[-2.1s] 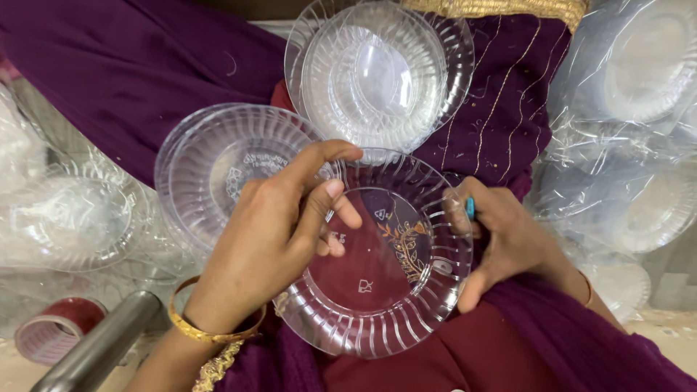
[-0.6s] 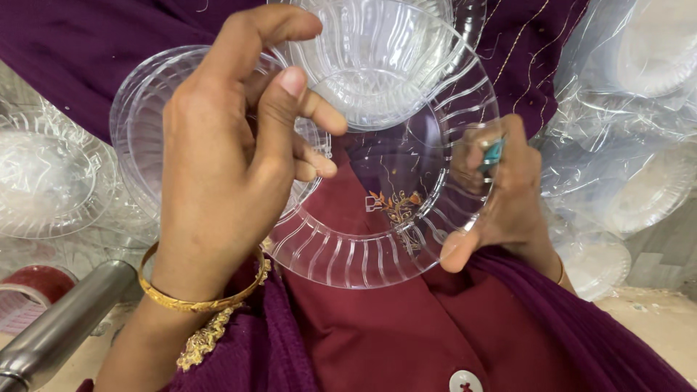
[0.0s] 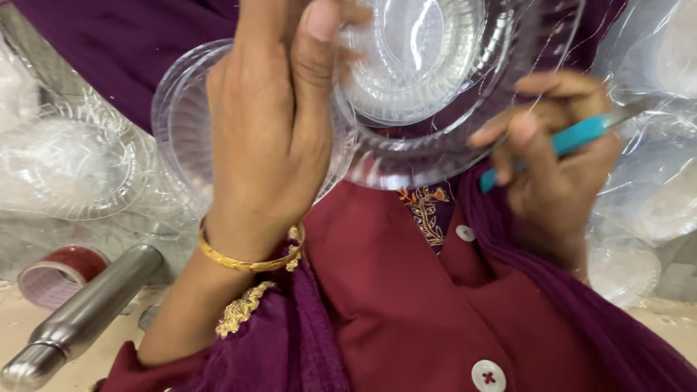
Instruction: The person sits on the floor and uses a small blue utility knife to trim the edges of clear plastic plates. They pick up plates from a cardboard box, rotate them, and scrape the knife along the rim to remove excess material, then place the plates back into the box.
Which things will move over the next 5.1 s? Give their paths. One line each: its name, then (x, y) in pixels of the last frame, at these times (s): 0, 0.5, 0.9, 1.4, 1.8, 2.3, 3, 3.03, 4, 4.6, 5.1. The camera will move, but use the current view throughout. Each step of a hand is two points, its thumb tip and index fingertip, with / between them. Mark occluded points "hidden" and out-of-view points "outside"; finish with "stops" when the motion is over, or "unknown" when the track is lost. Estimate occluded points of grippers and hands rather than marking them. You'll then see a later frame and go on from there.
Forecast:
blue utility knife: (572, 138) (518, 117) (564, 117) (558, 118) (563, 123) (555, 122) (581, 112) (581, 112) (521, 112) (573, 115) (527, 123)
clear plastic plate: (449, 60) (275, 99) (254, 138) (254, 138) (254, 138) (254, 138) (254, 138) (254, 138) (254, 138) hidden hidden
clear plastic plate: hidden (413, 31) (451, 68) (427, 65) (433, 49) (406, 95) (460, 22) (461, 22) (255, 0) (260, 148) (260, 148)
clear plastic plate: hidden hidden hidden hidden hidden hidden hidden hidden (417, 29) (448, 80) (419, 92)
left hand: (321, 19)/outside (251, 46)/(253, 22) (372, 73)/outside (350, 63)/(348, 2) (340, 58)/outside (346, 47)/(348, 20) (351, 47)/(335, 15) (348, 44)/(332, 25) outside (358, 92)/(365, 9) (346, 88)/(349, 24)
right hand: (528, 117)/(529, 94) (472, 107)/(481, 74) (521, 79)/(507, 92) (521, 84)/(502, 89) (524, 86)/(502, 85) (501, 92)/(497, 79) (537, 76)/(531, 76) (534, 77)/(530, 78) (478, 92)/(469, 85) (541, 68)/(519, 76) (504, 90)/(483, 94)

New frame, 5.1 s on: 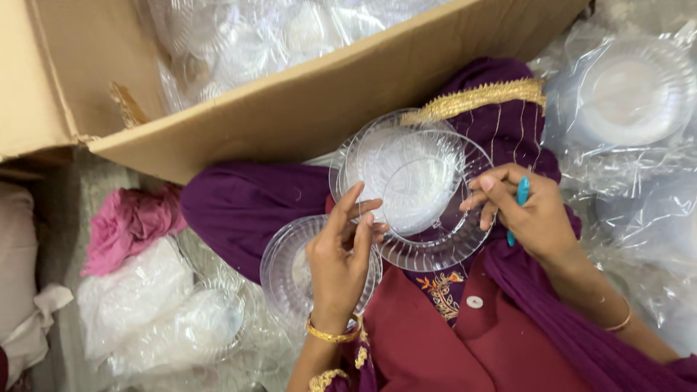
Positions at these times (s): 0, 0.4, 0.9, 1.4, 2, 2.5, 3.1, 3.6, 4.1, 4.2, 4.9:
blue utility knife: (522, 196) (523, 196) (505, 197) (506, 175) (490, 177) (501, 167) (490, 170) (484, 165) (484, 161) (482, 163) (481, 168)
clear plastic plate: (427, 200) (415, 193) (395, 173) (405, 147) (404, 147) (415, 144) (407, 145) (402, 140) (401, 139) (401, 141) (399, 132)
left hand: (368, 217)/(358, 182) (356, 213)/(346, 186) (408, 248)/(373, 170) (399, 185)/(389, 147) (400, 183)/(391, 145) (407, 181)/(399, 143) (402, 177)/(393, 144) (405, 172)/(388, 141) (406, 172)/(389, 141) (404, 173)/(388, 142) (406, 168)/(383, 137)
right hand: (488, 180)/(477, 186) (488, 181)/(469, 187) (467, 188)/(452, 188) (474, 218)/(490, 174) (462, 211)/(473, 177) (460, 221)/(485, 161) (454, 208)/(477, 168) (444, 210)/(469, 166) (447, 206)/(471, 152) (443, 203)/(467, 158) (453, 197)/(468, 166)

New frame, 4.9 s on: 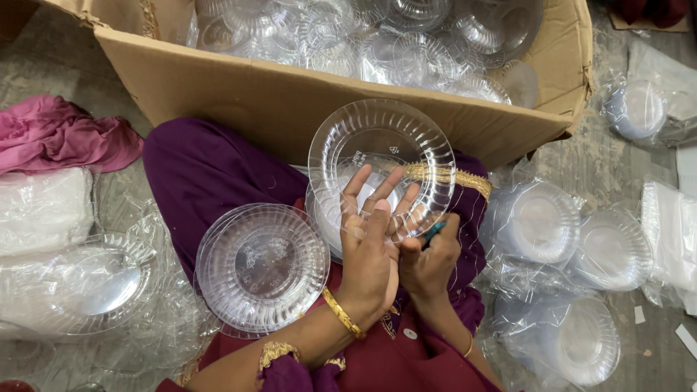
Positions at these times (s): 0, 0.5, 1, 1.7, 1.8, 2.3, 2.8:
blue utility knife: (433, 231) (438, 235) (447, 233) (420, 235) (422, 235) (467, 235) (479, 244)
clear plastic plate: (382, 172) (378, 165) (263, 238) (267, 270) (267, 270) hidden hidden
clear plastic plate: hidden hidden (374, 203) (341, 246) (343, 248) (261, 262) (252, 258)
clear plastic plate: hidden hidden hidden (373, 207) (373, 207) (392, 216) (402, 210)
left hand: (380, 202)/(368, 170) (381, 201)/(370, 169) (246, 206)/(243, 177) (307, 189)/(319, 184) (309, 192)/(321, 189) (243, 203)/(253, 200) (210, 190)/(230, 193)
right hand: (407, 243)/(420, 227) (419, 226)/(426, 210) (421, 230)/(437, 218) (394, 223)/(388, 216) (390, 223)/(390, 218) (449, 209)/(434, 209) (464, 215)/(445, 211)

